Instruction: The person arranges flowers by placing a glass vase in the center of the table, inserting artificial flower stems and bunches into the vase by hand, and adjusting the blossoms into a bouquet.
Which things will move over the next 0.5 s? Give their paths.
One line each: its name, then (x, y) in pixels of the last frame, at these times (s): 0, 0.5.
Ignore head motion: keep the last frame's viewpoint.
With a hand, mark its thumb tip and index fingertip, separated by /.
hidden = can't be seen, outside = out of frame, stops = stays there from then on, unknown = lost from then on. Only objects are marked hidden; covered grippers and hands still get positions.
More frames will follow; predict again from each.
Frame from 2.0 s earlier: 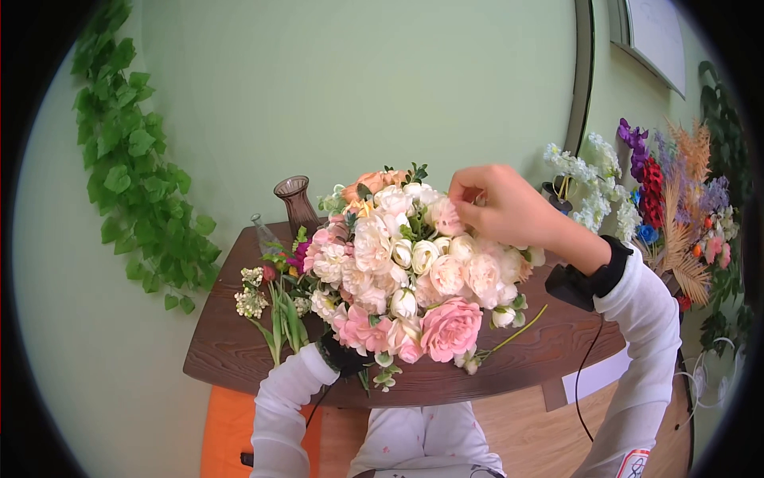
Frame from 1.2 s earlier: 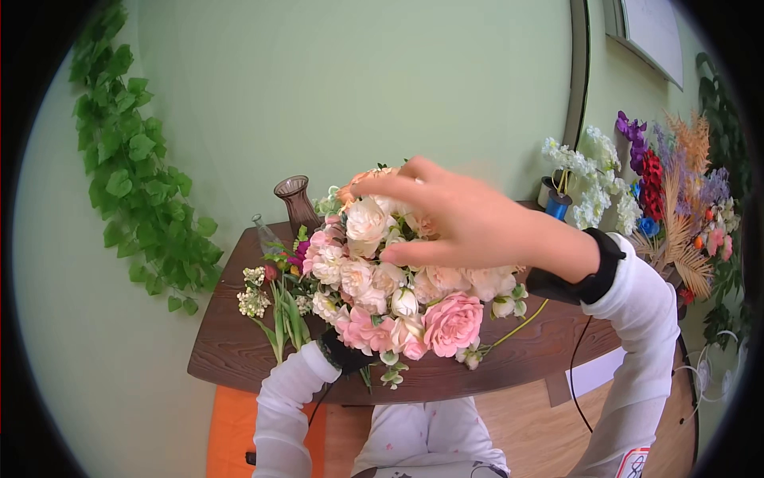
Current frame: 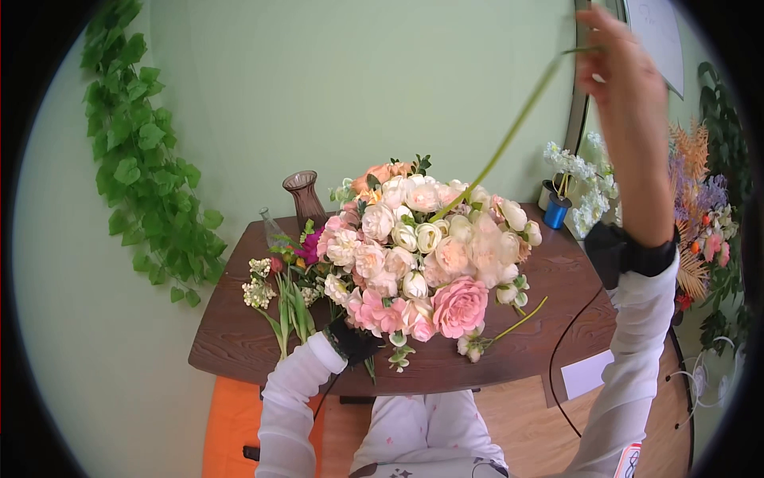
pale flower with long green stem: (531, 105) (624, 319)
right hand: (600, 33)/(580, 24) (683, 283)/(679, 265)

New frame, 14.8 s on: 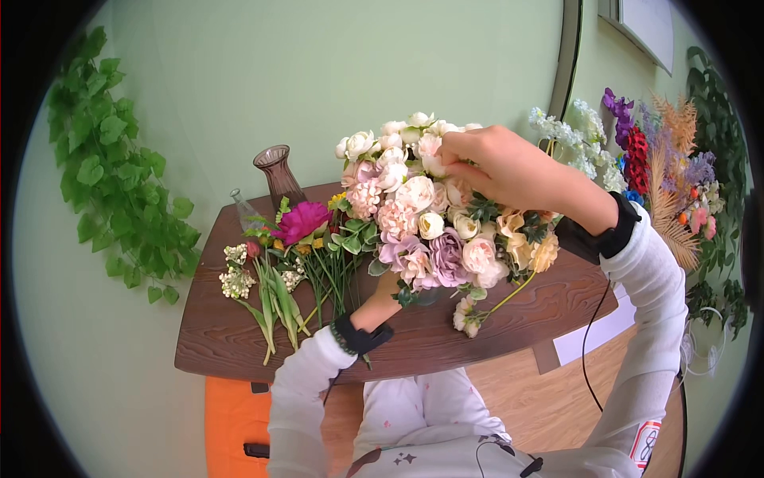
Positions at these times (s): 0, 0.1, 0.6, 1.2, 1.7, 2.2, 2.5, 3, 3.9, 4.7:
left hand: (424, 278)/(424, 257) (421, 290)/(421, 259) (410, 235)/(407, 180) (411, 230)/(410, 200) (420, 198)/(426, 186) (437, 194)/(433, 187) (431, 207)/(418, 188) (429, 203)/(429, 195) (414, 171)/(420, 162) (409, 166)/(411, 158)
right hand: (453, 167)/(458, 161) (454, 169)/(455, 162) (451, 165)/(456, 160) (450, 165)/(450, 161) (464, 199)/(467, 183) (465, 194)/(470, 191) (471, 190)/(476, 187) (472, 184)/(476, 182) (472, 150)/(451, 145) (471, 169)/(449, 155)

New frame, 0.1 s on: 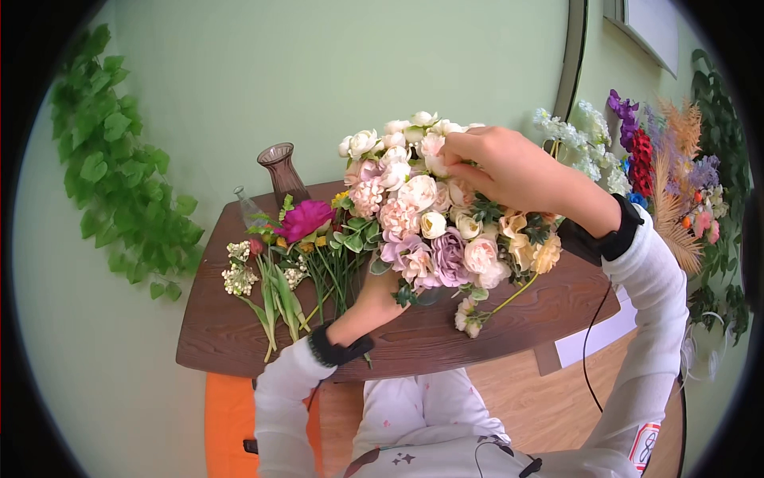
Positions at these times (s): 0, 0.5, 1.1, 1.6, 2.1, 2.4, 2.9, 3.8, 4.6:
left hand: (422, 290)/(424, 258) (411, 235)/(410, 180) (413, 229)/(412, 200) (423, 198)/(429, 186) (439, 194)/(436, 187) (433, 207)/(421, 188) (432, 203)/(432, 195) (417, 171)/(423, 162) (412, 166)/(414, 158)
right hand: (457, 169)/(458, 162) (454, 165)/(459, 161) (452, 166)/(453, 161) (466, 199)/(469, 183) (468, 195)/(472, 191) (473, 190)/(479, 188) (475, 184)/(479, 182) (475, 150)/(454, 145) (474, 170)/(452, 155)

